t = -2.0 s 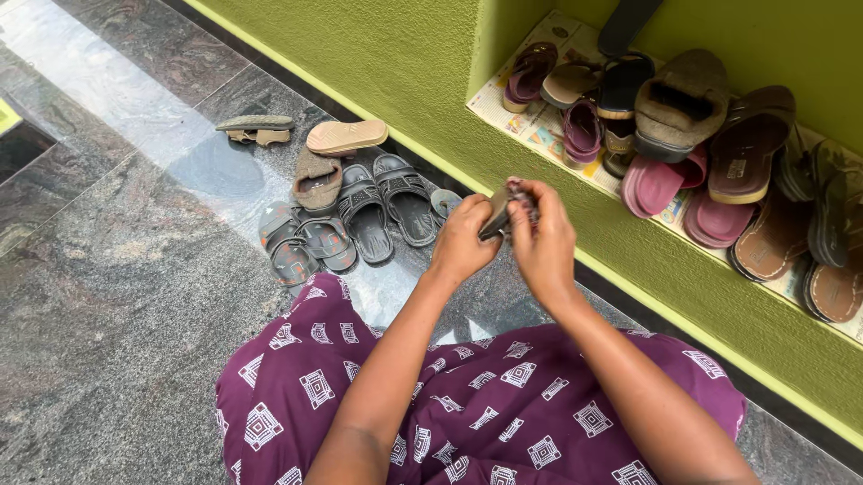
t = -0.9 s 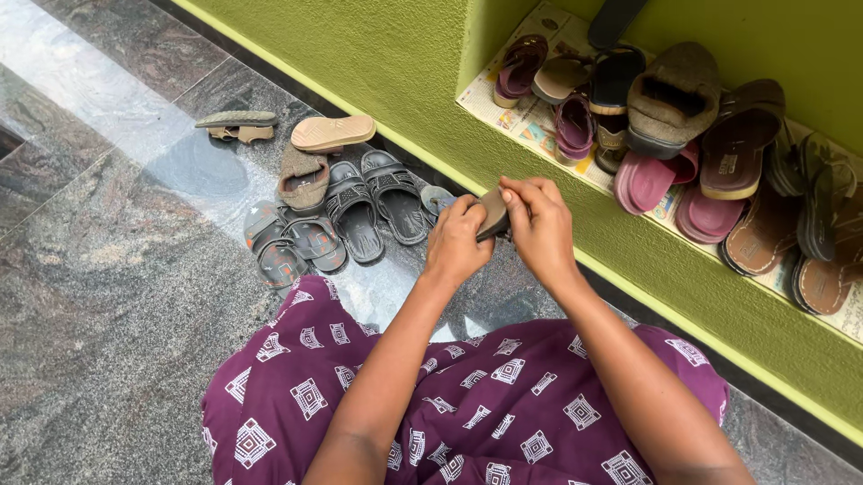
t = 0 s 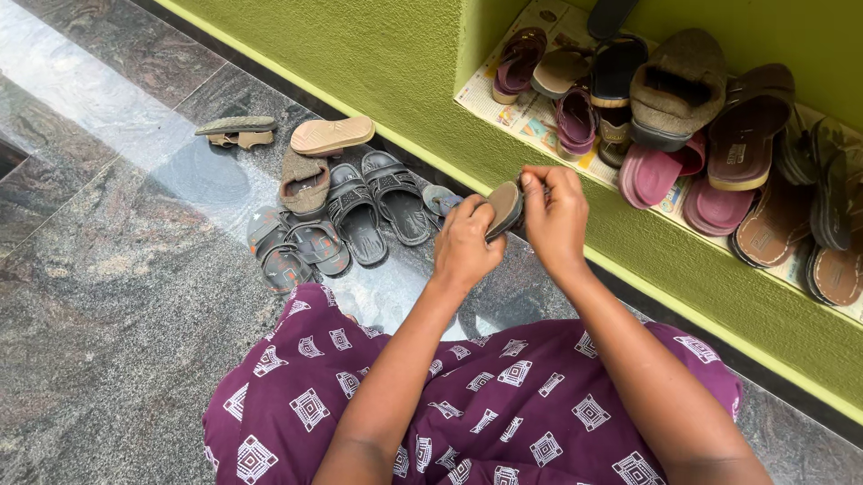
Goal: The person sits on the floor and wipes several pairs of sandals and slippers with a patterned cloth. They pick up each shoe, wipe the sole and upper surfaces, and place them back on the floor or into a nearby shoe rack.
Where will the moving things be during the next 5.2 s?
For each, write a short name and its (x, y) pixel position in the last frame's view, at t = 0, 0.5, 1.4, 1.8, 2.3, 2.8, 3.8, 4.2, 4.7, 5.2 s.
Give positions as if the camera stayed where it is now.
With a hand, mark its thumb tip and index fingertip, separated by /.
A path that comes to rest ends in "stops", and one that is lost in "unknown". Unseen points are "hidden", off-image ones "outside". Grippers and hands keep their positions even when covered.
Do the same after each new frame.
patterned cloth: (534, 191) (513, 231) (514, 185) (468, 250) (466, 273) (482, 239) (517, 184) (530, 164) (424, 223) (415, 222)
small tan sandal: (502, 210) (499, 214) (486, 255) (436, 216) (448, 216) (459, 217) (600, 70) stops
brown fabric slipper: (303, 182) (303, 182) (303, 182) (303, 182) (303, 182) (303, 182) (303, 182) (303, 182) (303, 182) (325, 167)
left hand: (495, 235)/(490, 216) (494, 237)/(489, 217) (495, 209)/(488, 187) (423, 182)/(427, 175) (422, 191)/(453, 192) (454, 186)/(437, 164) (588, 104)/(585, 92) (490, 142)/(494, 140) (399, 240)/(393, 240) (366, 214)/(365, 201)
right hand: (528, 178)/(530, 175) (517, 183)/(516, 181) (532, 172)/(530, 149) (482, 273)/(470, 258) (473, 269)/(461, 237) (484, 231)/(481, 204) (589, 102)/(573, 111) (517, 145)/(520, 163) (422, 223)/(424, 208) (418, 225)/(415, 208)

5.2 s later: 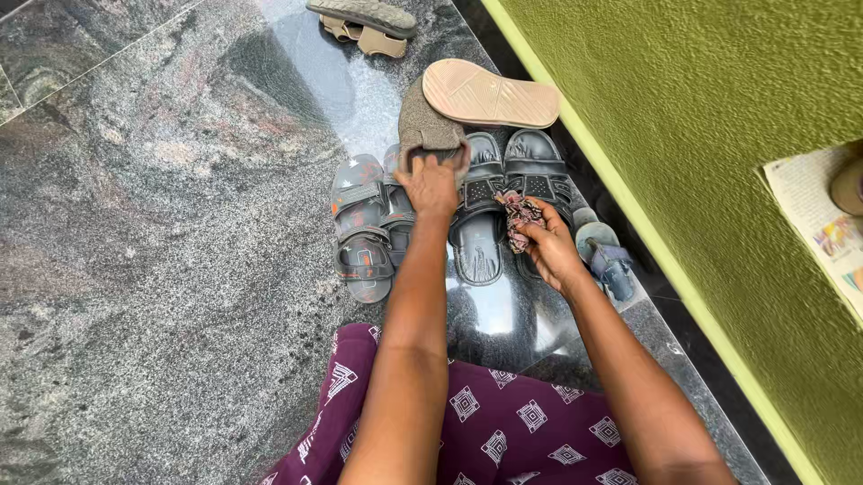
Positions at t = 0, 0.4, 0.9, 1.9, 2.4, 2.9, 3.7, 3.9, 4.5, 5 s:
patterned cloth: (520, 220) (644, 227) outside outside outside outside outside (847, 447) outside outside
brown fabric slipper: (431, 132) (656, 239) hidden hidden hidden hidden hidden hidden hidden hidden
left hand: (454, 177)/(458, 158) (603, 213)/(579, 204) (762, 412)/(711, 415) (828, 406)/(750, 420) (840, 444)/(769, 439) outside/(752, 469) (778, 314)/(716, 371) outside/(827, 430) outside (857, 406)/(853, 346)
right hand: (524, 227)/(525, 198) (638, 244)/(660, 202) outside outside outside outside outside (847, 451)/outside outside outside

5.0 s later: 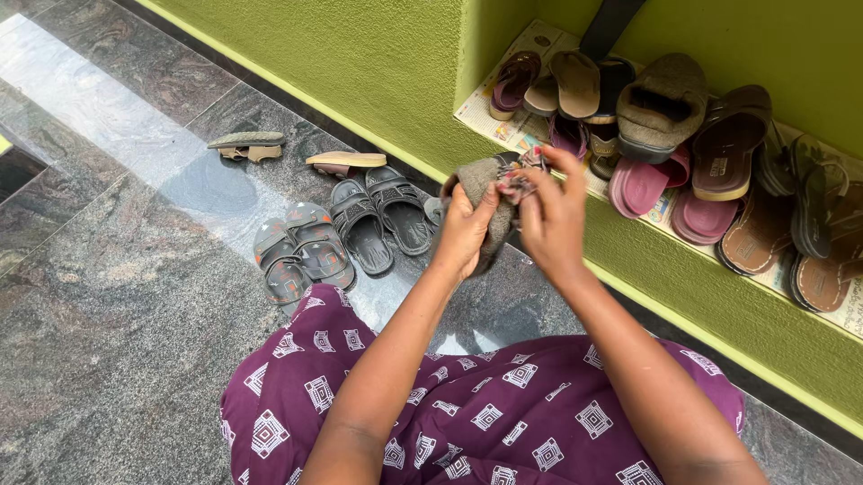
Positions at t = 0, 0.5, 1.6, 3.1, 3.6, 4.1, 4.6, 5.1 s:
patterned cloth: (520, 176) (498, 238) (517, 245) (520, 235) (533, 235) (488, 250) (536, 183) (574, 171)
brown fabric slipper: (481, 205) (480, 233) (477, 200) (455, 220) (471, 201) (499, 224) (505, 221) (507, 217)
left hand: (490, 187)/(492, 172) (453, 181)/(470, 182) (426, 160)/(449, 149) (443, 179)/(442, 185) (425, 172)/(437, 179) (480, 190)/(493, 205) (481, 196)/(508, 193) (492, 194)/(520, 199)
right hand: (530, 193)/(525, 170) (500, 261)/(492, 234) (511, 270)/(526, 235) (525, 237)/(515, 220) (551, 241)/(544, 212) (490, 256)/(481, 230) (547, 202)/(547, 167) (580, 179)/(583, 141)

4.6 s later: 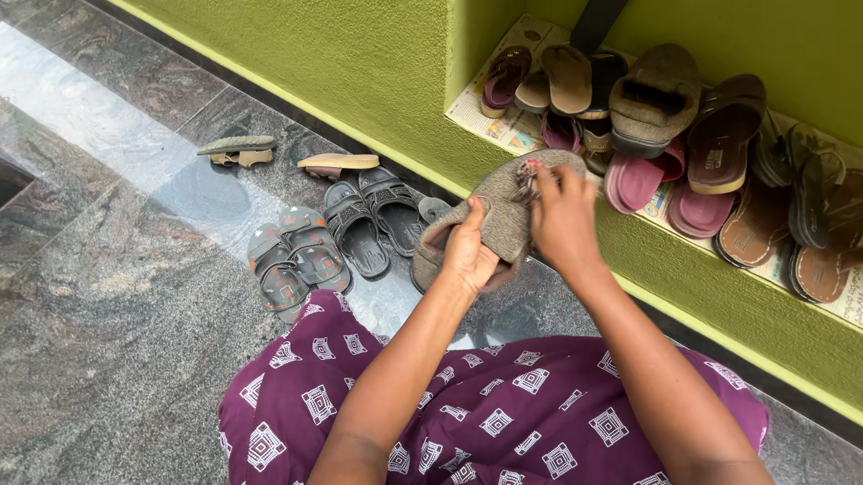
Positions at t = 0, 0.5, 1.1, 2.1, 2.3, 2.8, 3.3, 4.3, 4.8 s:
patterned cloth: (529, 181) (566, 168) (633, 143) (482, 259) (505, 262) (546, 212) (586, 166) (467, 259) (475, 266)
brown fabric slipper: (499, 220) (501, 216) (513, 204) (454, 184) (464, 178) (517, 166) (496, 197) (473, 223) (467, 225)
left hand: (474, 196)/(501, 191) (485, 193)/(513, 198) (456, 194)/(496, 189) (433, 187)/(447, 176) (431, 184)/(452, 172) (533, 221)/(531, 208) (479, 195)/(488, 192) (431, 196)/(459, 197) (424, 192)/(460, 194)
right hand: (541, 200)/(539, 164) (573, 175)/(574, 136) (644, 148)/(659, 111) (489, 268)/(482, 249) (513, 248)/(511, 228) (536, 211)/(560, 173) (632, 147)/(629, 126) (484, 275)/(466, 246) (492, 283)/(472, 263)

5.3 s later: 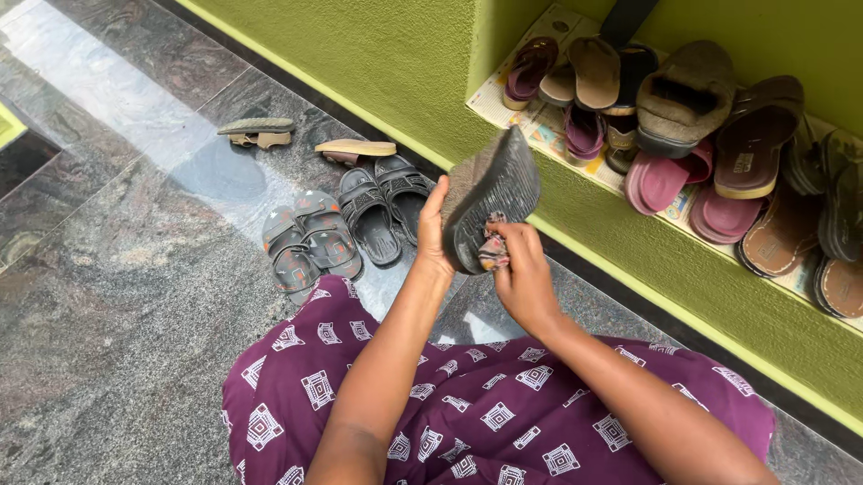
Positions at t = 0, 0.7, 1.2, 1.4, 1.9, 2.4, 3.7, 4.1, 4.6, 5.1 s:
patterned cloth: (494, 244) (505, 220) (539, 206) (498, 253) (478, 232) (512, 226) (682, 184) (517, 202) (422, 246) (453, 207)
brown fabric slipper: (489, 199) (497, 184) (498, 206) (483, 204) (472, 217) (482, 218) outside stops
grey sandal with orange marks: (328, 234) (328, 234) (328, 234) (328, 234) (328, 234) (328, 234) (328, 234) (328, 234) (332, 201) (339, 166)
left hand: (445, 177)/(485, 177) (452, 183)/(475, 174) (459, 210)/(483, 193) (466, 192)/(477, 181) (465, 172)/(482, 180) (503, 190)/(506, 179) (659, 195)/(674, 163) (500, 225)/(493, 216) (388, 251)/(351, 248) (373, 202)/(361, 199)
right hand: (511, 255)/(501, 223) (521, 226)/(520, 204) (552, 202)/(544, 191) (515, 241)/(509, 230) (491, 254)/(479, 227) (515, 232)/(510, 206) (677, 162)/(676, 162) (509, 203)/(520, 178) (418, 246)/(417, 232) (450, 199)/(456, 187)

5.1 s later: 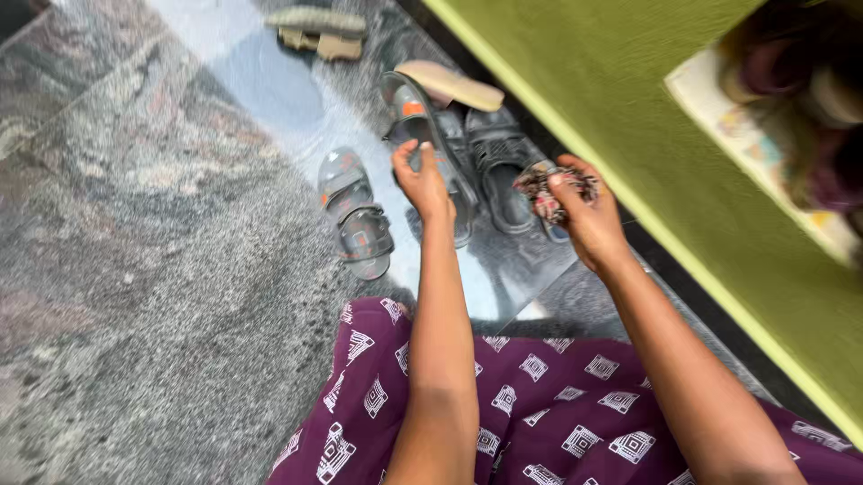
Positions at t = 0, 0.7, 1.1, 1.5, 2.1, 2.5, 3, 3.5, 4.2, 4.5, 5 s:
patterned cloth: (553, 189) outside outside (853, 371) outside (758, 414) outside outside outside outside outside
grey sandal with orange marks: (429, 151) hidden hidden hidden hidden outside hidden hidden hidden hidden hidden
left hand: (429, 150)/(414, 143) (824, 268)/(822, 194) outside (829, 231)/(829, 158) (820, 256)/(847, 198) (623, 167)/(646, 157) (773, 343)/(789, 197) (754, 299)/(776, 256) (763, 334)/(845, 304) (770, 303)/(813, 282) (858, 311)/(852, 256)
right hand: (553, 179)/(559, 157) (858, 381)/outside outside (819, 356)/(836, 337) (860, 251)/outside (689, 404)/(755, 391) outside (856, 343)/outside outside (826, 349)/outside outside

